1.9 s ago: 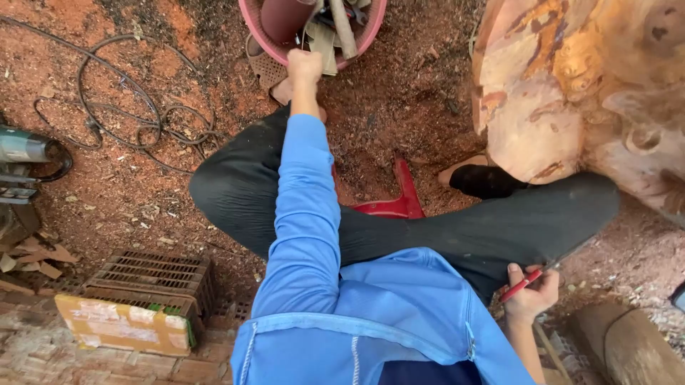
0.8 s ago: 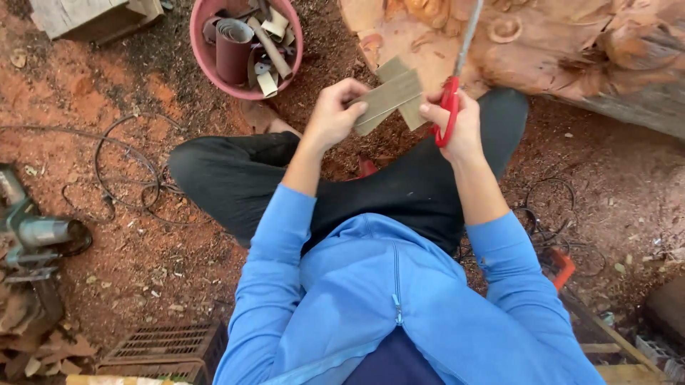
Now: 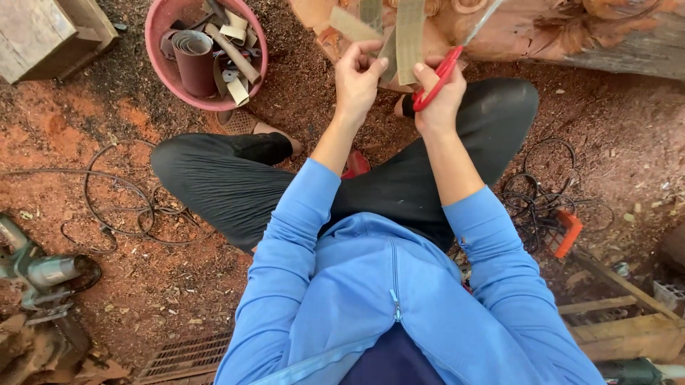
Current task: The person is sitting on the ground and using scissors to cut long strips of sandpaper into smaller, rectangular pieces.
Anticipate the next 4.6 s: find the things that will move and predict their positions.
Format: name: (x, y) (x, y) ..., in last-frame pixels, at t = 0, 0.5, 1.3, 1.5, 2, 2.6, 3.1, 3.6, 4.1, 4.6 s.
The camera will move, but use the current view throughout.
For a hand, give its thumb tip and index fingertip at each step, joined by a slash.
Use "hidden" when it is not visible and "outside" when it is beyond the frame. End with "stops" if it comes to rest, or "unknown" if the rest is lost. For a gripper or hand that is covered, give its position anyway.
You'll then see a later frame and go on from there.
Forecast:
red-handled scissors: (456, 53) (440, 45) (421, 53) (417, 54) (432, 52) (436, 59) (438, 64) (423, 65) (437, 60) (409, 73)
beige sandpaper strip: (410, 41) (398, 40) (370, 82) (362, 84) (367, 86) (367, 94) (369, 90) (362, 90) (368, 85) (366, 121)
left hand: (386, 65)/(383, 45) (389, 75)/(385, 66) (350, 115)/(351, 102) (346, 116)/(346, 103) (345, 119)/(345, 85) (347, 111)/(331, 81) (337, 114)/(331, 97) (330, 107)/(319, 84) (334, 98)/(330, 80) (348, 124)/(351, 122)
right hand: (421, 69)/(429, 62) (408, 65)/(415, 59) (395, 86)/(389, 71) (390, 86)/(388, 69) (395, 82)/(396, 68) (398, 86)/(407, 72) (402, 87)/(410, 75) (390, 90)/(399, 72) (401, 86)/(411, 76) (386, 108)/(374, 91)

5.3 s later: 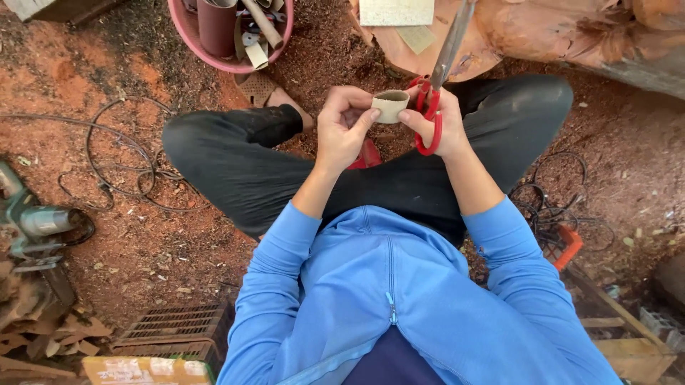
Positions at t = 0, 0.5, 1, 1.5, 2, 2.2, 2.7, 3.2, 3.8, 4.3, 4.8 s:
red-handled scissors: (433, 88) (430, 85) (398, 85) (390, 102) (386, 107) (384, 111) (373, 117) (377, 122) (378, 122) (377, 119) (375, 126)
beige sandpaper strip: (390, 107) (388, 104) (316, 76) (331, 70) (338, 74) (342, 73) (349, 80) (353, 84) (354, 84) (354, 81) (349, 95)
left hand: (377, 109)/(373, 93) (370, 102)/(372, 92) (309, 72)/(316, 69) (324, 64)/(330, 69) (331, 68)/(337, 68) (336, 71)/(338, 65) (344, 79)/(347, 75) (348, 82)/(351, 82) (350, 82)/(353, 80) (349, 78)/(354, 72) (345, 92)/(348, 92)
right hand: (400, 119)/(403, 101) (400, 105)/(403, 95) (385, 108)/(408, 95) (378, 119)/(374, 100) (378, 136)/(369, 87) (387, 142)/(367, 90) (363, 144)/(362, 101) (376, 145)/(364, 109) (383, 145)/(363, 110) (381, 143)/(365, 109) (381, 152)/(360, 114)

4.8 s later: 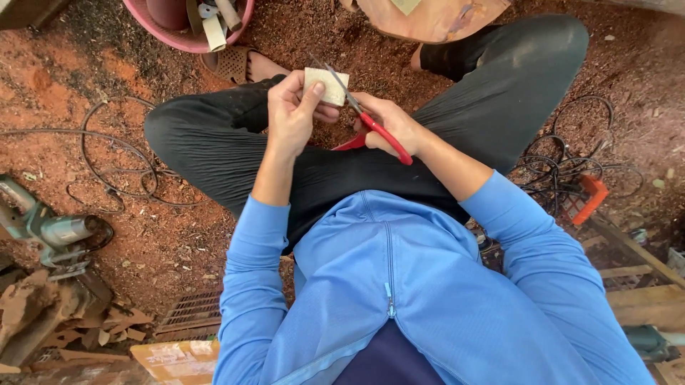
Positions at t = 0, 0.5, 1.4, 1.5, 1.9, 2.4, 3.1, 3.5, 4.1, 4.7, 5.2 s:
red-handled scissors: (362, 113) (353, 120) (360, 113) (358, 113) (358, 116) (351, 112) (351, 108) (377, 79) (378, 83) (379, 82) (385, 82)
beige sandpaper strip: (326, 86) (316, 108) (335, 98) (335, 100) (330, 103) (336, 113) (317, 101) (334, 99) (348, 96) (345, 85) (353, 89)
left hand: (321, 84)/(325, 82) (304, 95)/(307, 102) (322, 84)/(336, 106) (320, 87)/(337, 109) (319, 90)/(334, 108) (318, 89)/(338, 108) (312, 85)/(314, 113) (324, 91)/(333, 91) (340, 99)/(327, 94) (343, 102)/(338, 100) (351, 110)/(349, 111)
right hand: (372, 141)/(343, 103) (371, 139)/(336, 114) (363, 141)/(338, 99) (365, 141)/(338, 99) (364, 142)/(340, 96) (362, 138)/(334, 92) (363, 130)/(343, 93) (358, 103)/(358, 55) (360, 94)/(366, 48) (359, 99)/(367, 50) (361, 97)/(373, 51)

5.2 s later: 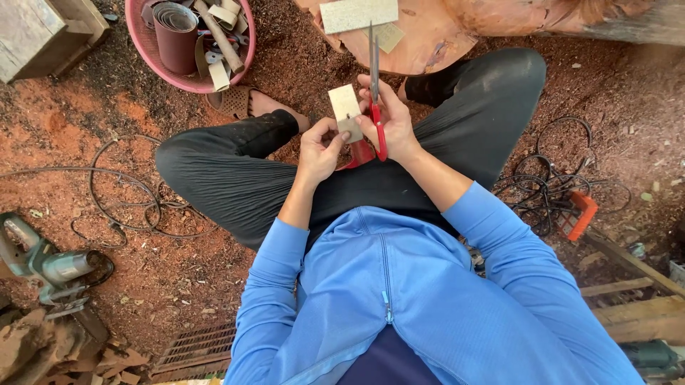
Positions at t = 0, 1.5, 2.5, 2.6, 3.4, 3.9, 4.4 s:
red-handled scissors: (375, 105) (378, 102) (344, 142) (346, 142) (351, 143) (358, 136) (357, 141)
beige sandpaper strip: (347, 113) (346, 117) (322, 105) (326, 106) (332, 111) stops
left hand: (346, 132)/(345, 134) (341, 130)/(340, 131) (316, 118)/(310, 123) (321, 118)/(315, 123) (322, 118)/(331, 119) (321, 112)/(329, 126) (324, 114)/(332, 125)
right hand: (354, 119)/(362, 79) (362, 128)/(362, 87) (351, 170)/(325, 134) (351, 170)/(327, 132) (354, 165)/(334, 147) (368, 155)/(344, 129) (365, 158)/(340, 133)

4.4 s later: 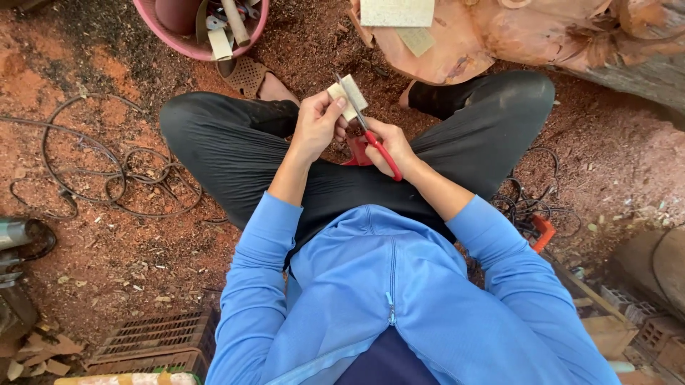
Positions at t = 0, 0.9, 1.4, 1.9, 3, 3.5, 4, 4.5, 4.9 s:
red-handled scissors: (367, 133) (384, 80) (407, 64) (428, 46) (452, 34) (465, 38) (464, 44) (423, 93) (393, 108)
beige sandpaper strip: (348, 97) (339, 94) (360, 81) (372, 75) outside stops
cream sandpaper strip: (397, 13) (397, 13) (397, 13) (397, 13) (397, 13) outside (403, 52) (384, 152) (373, 160)
grey-green sandpaper strip: (415, 41) (415, 41) (415, 41) (415, 41) (415, 41) (415, 41) (426, 54) (361, 131) (354, 163)
left hand: (341, 98)/(347, 111) (351, 102)/(328, 75) (365, 85)/(347, 69) (368, 85)/(363, 62) outside outside (394, 60)/(392, 34) (367, 96)/(371, 80) (359, 108)/(378, 100)
right hand: (373, 150)/(351, 121) (356, 116)/(365, 66) (379, 95)/(393, 41) (395, 69)/(417, 21) (420, 54)/(438, 16) (432, 49)/(454, 24) (428, 58)/(463, 23) (395, 117)/(407, 76) (377, 116)/(386, 80)

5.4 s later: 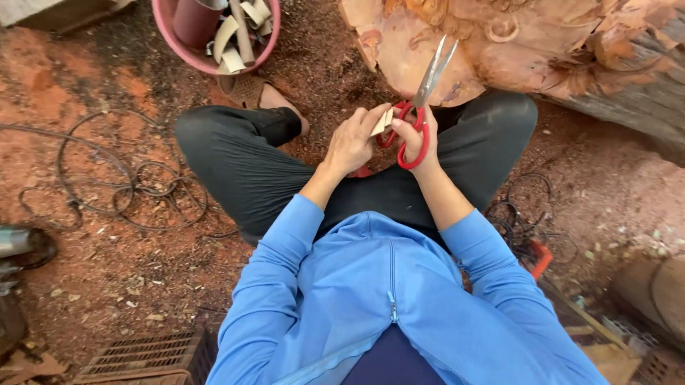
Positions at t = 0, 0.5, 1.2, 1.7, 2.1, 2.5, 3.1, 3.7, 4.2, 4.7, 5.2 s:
red-handled scissors: (416, 107) (405, 104) (417, 92) (426, 91) (426, 90) (426, 91) (399, 107) (397, 116) (395, 114) (369, 130) (365, 136)
cream sandpaper strip: (382, 122) (375, 125) (368, 122) (370, 113) (370, 111) (370, 113) (364, 123) (368, 127) (370, 126) (329, 102) (339, 105)
left hand: (370, 130)/(389, 104) (369, 128)/(376, 105) (344, 116)/(354, 124) (342, 125)/(341, 106) (341, 123)/(337, 101) (340, 123)/(340, 112) (358, 130)/(357, 123) (357, 127)/(358, 118) (367, 127)/(367, 120) (324, 102)/(326, 97) (334, 103)/(338, 98)
right hand: (388, 122)/(405, 92) (382, 126)/(390, 94) (395, 114)/(403, 82) (398, 111)/(411, 79) (398, 112)/(411, 78) (400, 111)/(411, 77) (384, 132)/(384, 95) (373, 135)/(380, 103) (375, 133)/(380, 103) (364, 156)/(356, 116) (366, 165)/(351, 124)

